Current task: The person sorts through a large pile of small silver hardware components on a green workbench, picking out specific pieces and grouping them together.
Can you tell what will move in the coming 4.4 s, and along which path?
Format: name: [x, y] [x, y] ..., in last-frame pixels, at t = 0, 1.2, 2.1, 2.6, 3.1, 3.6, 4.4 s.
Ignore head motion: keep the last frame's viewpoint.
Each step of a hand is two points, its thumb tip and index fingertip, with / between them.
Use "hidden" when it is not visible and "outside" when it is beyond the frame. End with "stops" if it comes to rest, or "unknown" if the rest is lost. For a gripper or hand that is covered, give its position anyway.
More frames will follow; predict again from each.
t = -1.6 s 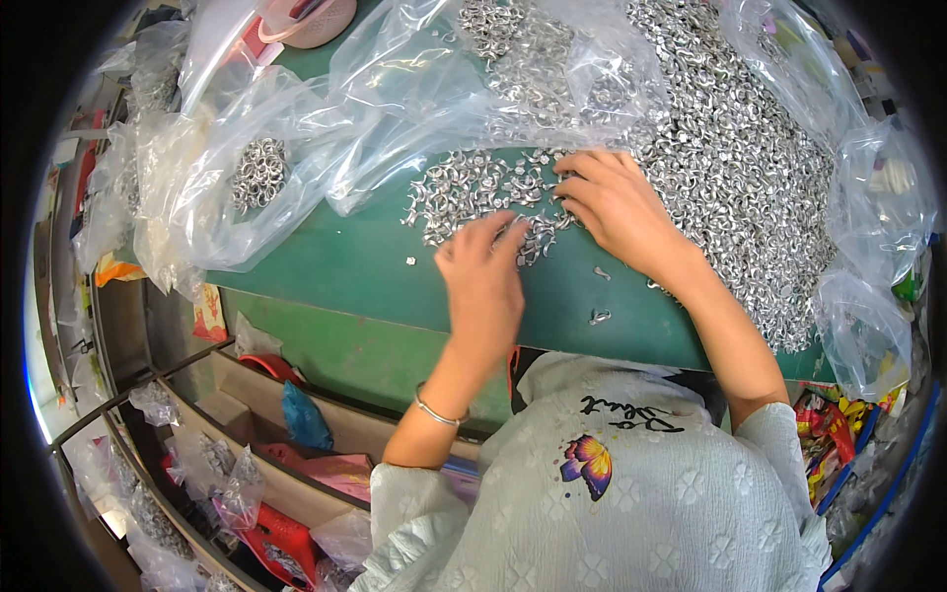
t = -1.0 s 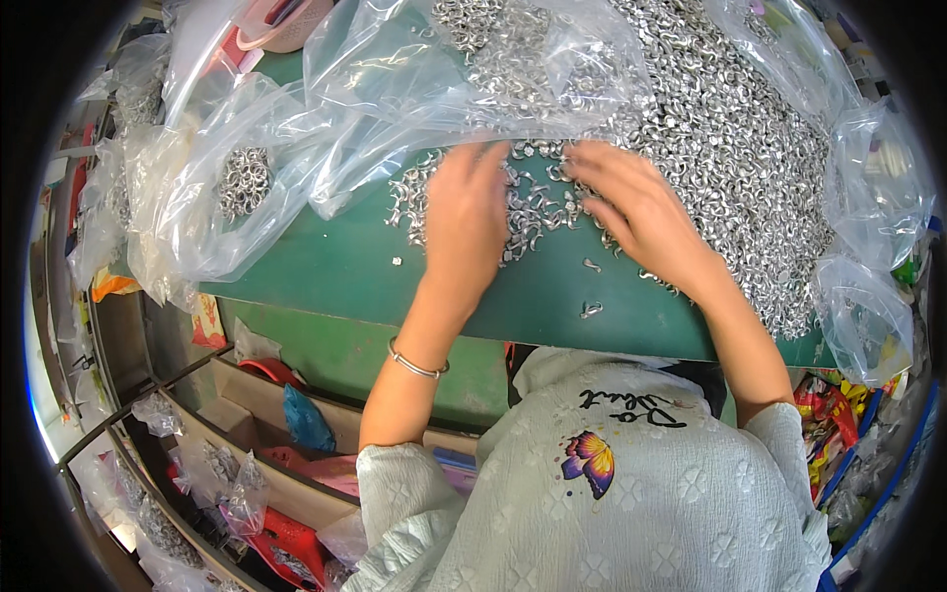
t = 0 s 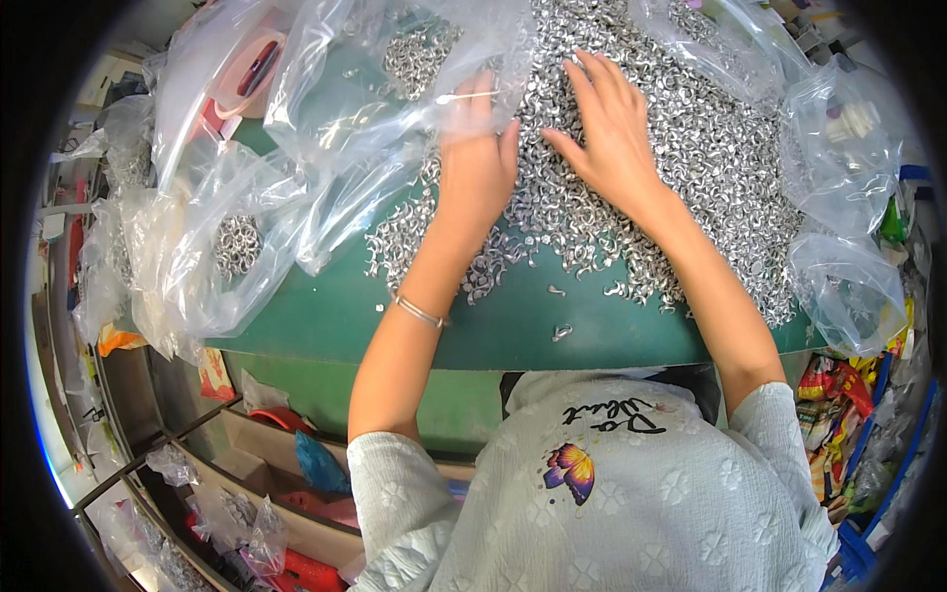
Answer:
large clear plastic bag: [402, 92] [409, 110] [418, 120] stops
left hand: [513, 129]/[490, 76] [494, 198]/[503, 142] [501, 298]/[509, 270] [502, 311]/[499, 287] [515, 337]/[515, 316] [536, 344]/[535, 330] [534, 321]/[539, 310]
right hand: [547, 128]/[565, 66] [519, 215]/[503, 156] [549, 278]/[523, 241] [547, 248]/[538, 231] [580, 327]/[573, 310] [575, 307]/[572, 291] [598, 305]/[587, 286]

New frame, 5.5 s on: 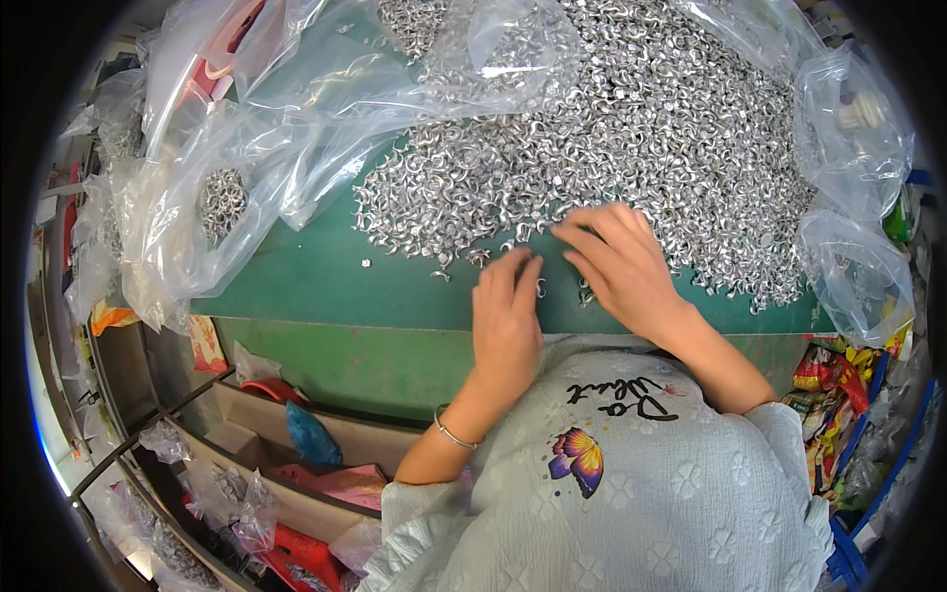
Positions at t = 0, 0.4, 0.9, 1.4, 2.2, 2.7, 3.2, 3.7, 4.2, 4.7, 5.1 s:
handful of small silver hooks: [583, 293] [583, 293] [583, 293] [583, 293] [585, 293] [602, 293] [608, 287] [614, 284] [620, 281] [590, 295] [590, 295]
left hand: [523, 293]/[535, 257] [512, 279]/[507, 246] [518, 290]/[522, 253] [527, 282]/[532, 261] [562, 315]/[565, 283] [570, 298]/[590, 265] [579, 305]/[604, 278] [609, 270]/[619, 245] [595, 307]/[605, 275] [498, 251]/[502, 228] [499, 233]/[493, 209]
right hand: [569, 262]/[560, 236] [587, 261]/[589, 239] [589, 245]/[573, 226] [585, 233]/[582, 220] [618, 272]/[614, 260] [640, 253]/[647, 238] [653, 244]/[661, 238] [635, 267]/[636, 254] [634, 270]/[631, 261] [564, 238]/[565, 217] [552, 257]/[541, 228]

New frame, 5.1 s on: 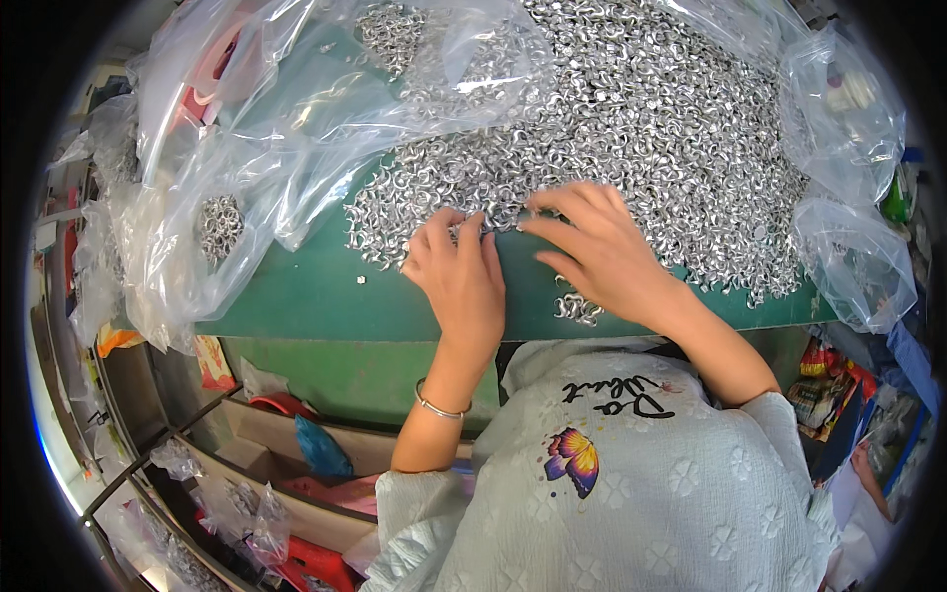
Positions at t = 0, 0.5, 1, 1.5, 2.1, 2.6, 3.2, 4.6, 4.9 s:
left hand: [489, 243]/[482, 219] [498, 253]/[496, 235] [528, 280]/[526, 261] [494, 229]/[494, 206] [502, 240]/[498, 219] [506, 230]/[507, 216] [504, 231]/[502, 211] [545, 256]/[555, 229] [554, 283]/[577, 250]
right hand: [543, 264]/[530, 236] [598, 187]/[588, 175] [587, 191]/[586, 175] [589, 203]/[584, 174] [576, 202]/[567, 179] [579, 199]/[575, 182] [577, 256]/[577, 235] [611, 251]/[611, 237] [607, 260]/[604, 244]

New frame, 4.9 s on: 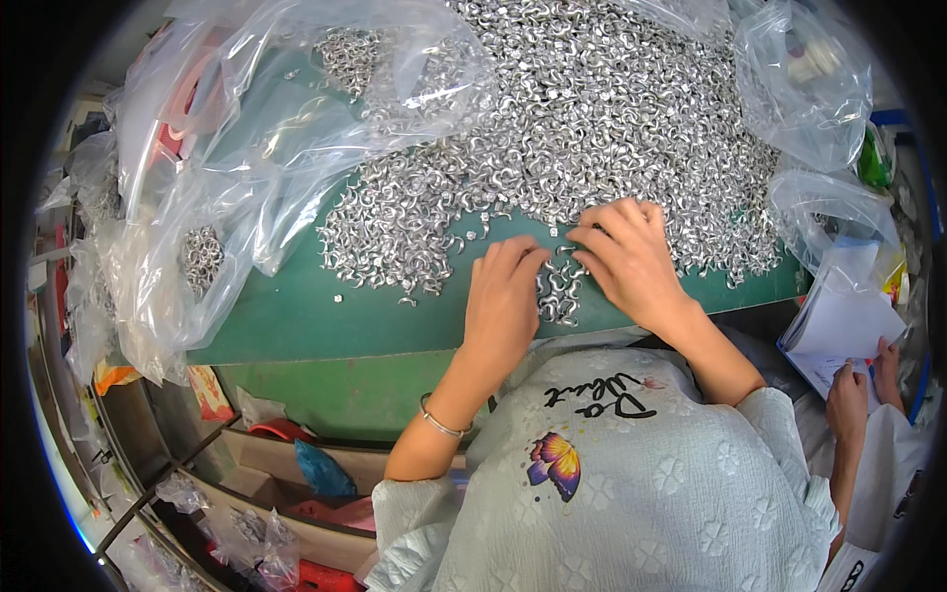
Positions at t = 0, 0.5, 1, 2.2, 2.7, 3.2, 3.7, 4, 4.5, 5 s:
handful of small silver hooks: [558, 293] [555, 297] [556, 305] [540, 336] [489, 386] [771, 248] hidden hidden hidden hidden
left hand: [527, 285]/[546, 250] [539, 358]/[555, 359] [533, 294]/[588, 295] [521, 301]/[570, 297] [493, 354]/[511, 353] [799, 228]/[802, 234] [798, 259]/[807, 249] [508, 280]/[502, 244] [414, 263]/[393, 229] [429, 256]/[416, 227]
right hand: [578, 257]/[572, 241] [579, 288]/[565, 263] [586, 283]/[571, 259] [549, 334]/[527, 309] [645, 288]/[630, 282] [702, 254]/[693, 248] [719, 255]/[712, 252] [590, 255]/[585, 213] [497, 282]/[466, 232] [464, 229]/[448, 200]

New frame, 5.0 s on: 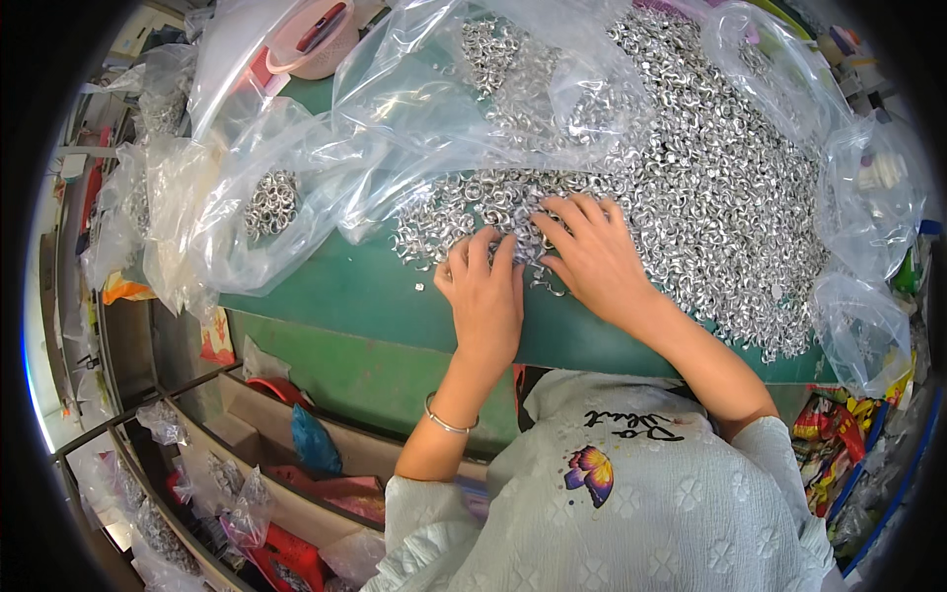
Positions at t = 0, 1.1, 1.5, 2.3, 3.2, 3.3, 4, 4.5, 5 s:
small bunch of silver rings: hidden hidden hidden [564, 300] [588, 315] [587, 325] stops
left hand: [514, 270]/[512, 239] [476, 200]/[473, 181] [523, 291]/[530, 270] [514, 222]/[508, 198] [580, 337]/[582, 310] [578, 336]/[579, 313] [515, 229]/[515, 217] [546, 280]/[552, 257] [279, 214]/[247, 221]
right hand: [554, 253]/[548, 223] [546, 203]/[541, 196] [554, 215]/[549, 203] [562, 247]/[560, 236] [552, 238]/[553, 227] [558, 235]/[559, 224] [593, 230]/[589, 220] [558, 278]/[554, 270] [564, 260]/[556, 239]

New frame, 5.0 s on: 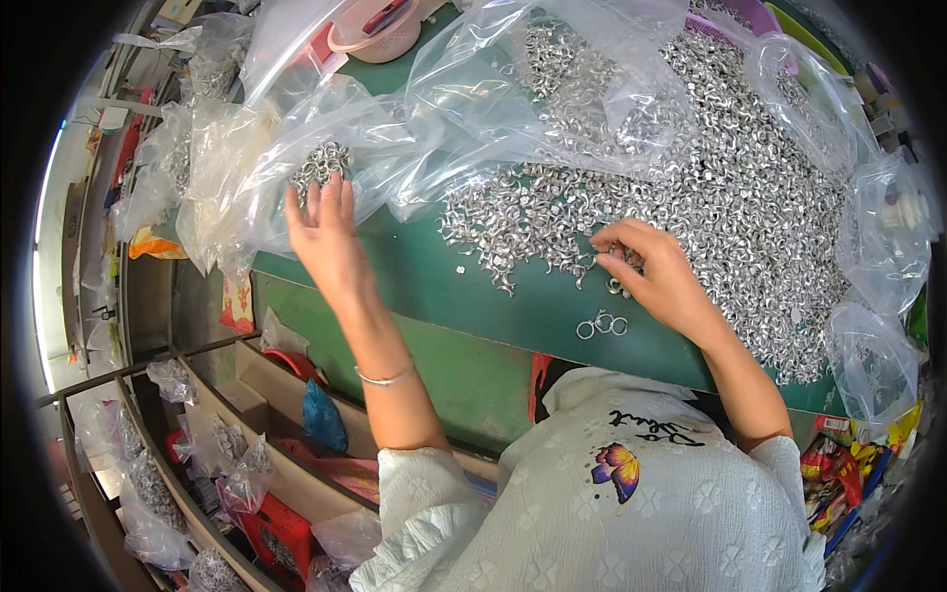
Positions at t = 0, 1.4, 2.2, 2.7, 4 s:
small bunch of silver rings: [611, 324] [616, 327] [610, 365] [626, 324] [769, 304]
left hand: [335, 179]/[299, 184] [609, 345]/[609, 310] [574, 359]/[609, 371] [574, 369]/[611, 372] [736, 351]/[740, 354]
right hand: [602, 259]/[596, 239] [649, 305]/[649, 286] [605, 383]/[592, 367] [627, 339]/[625, 316] [769, 282]/[757, 276]

